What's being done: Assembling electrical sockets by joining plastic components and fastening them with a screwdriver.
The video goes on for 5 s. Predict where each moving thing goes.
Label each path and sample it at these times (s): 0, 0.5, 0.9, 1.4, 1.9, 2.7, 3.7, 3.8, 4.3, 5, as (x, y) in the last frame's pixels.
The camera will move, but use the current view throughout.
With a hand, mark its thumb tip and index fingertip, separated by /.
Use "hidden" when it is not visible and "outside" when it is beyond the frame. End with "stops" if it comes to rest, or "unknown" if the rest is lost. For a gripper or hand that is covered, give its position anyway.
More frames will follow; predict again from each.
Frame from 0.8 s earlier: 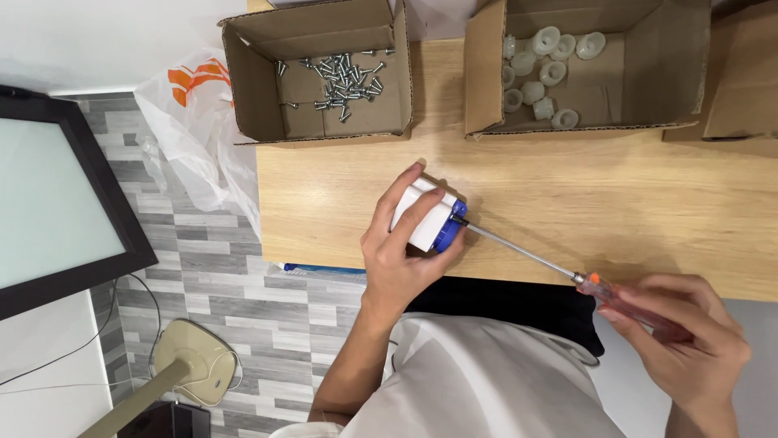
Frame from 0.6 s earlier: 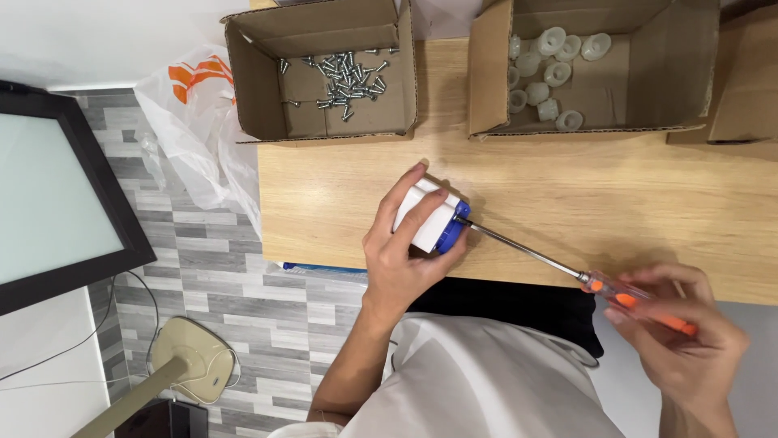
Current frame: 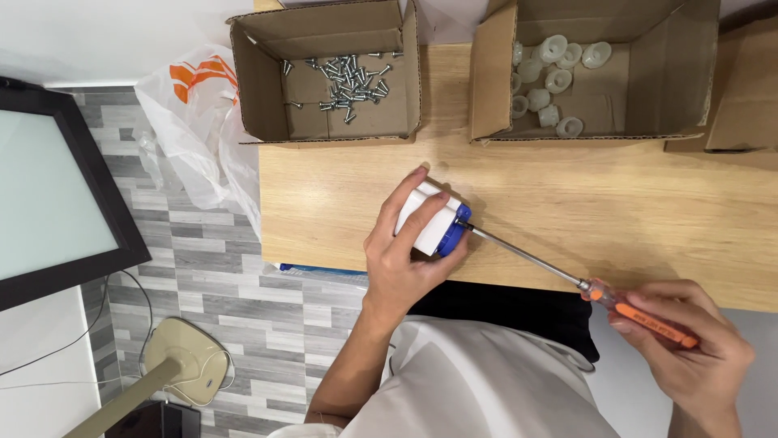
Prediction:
left hand: (461, 223)/(445, 196) (466, 226)/(447, 198) (467, 226)/(448, 197) (469, 227)/(449, 199) (468, 227)/(449, 198) (469, 227)/(450, 198) (468, 226)/(448, 198) (468, 225)/(449, 197) (473, 227)/(452, 200) (420, 321)/(425, 269)
right hand: (614, 324)/(637, 295) (645, 306)/(614, 297) (617, 327)/(646, 305) (634, 317)/(630, 292) (645, 318)/(643, 283) (620, 326)/(646, 289) (646, 306)/(642, 288) (634, 314)/(649, 294) (647, 306)/(642, 283) (627, 340)/(645, 340)

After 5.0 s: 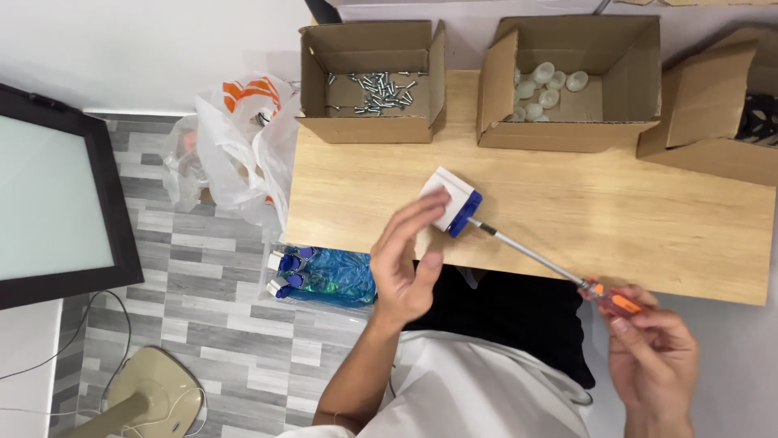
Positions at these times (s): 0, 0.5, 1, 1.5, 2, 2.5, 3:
orange-handled screwdriver: (579, 282) (527, 291) (531, 295) (593, 286) (577, 291) (573, 283) (572, 287)
small silver screw: (474, 221) (415, 262) (427, 263) hidden hidden hidden hidden
left hand: (439, 249)/(443, 210) (405, 257)/(427, 253) (413, 262)/(427, 261) (206, 274)/(215, 248) (345, 85)/(349, 58) (467, 243)/(481, 205) (480, 248)/(481, 216)
right hand: (617, 328)/(633, 323) (567, 329)/(580, 322) (569, 331)/(587, 344) (616, 329)/(632, 341) (612, 331)/(626, 331) (633, 317)/(649, 309) (630, 322)/(646, 314)

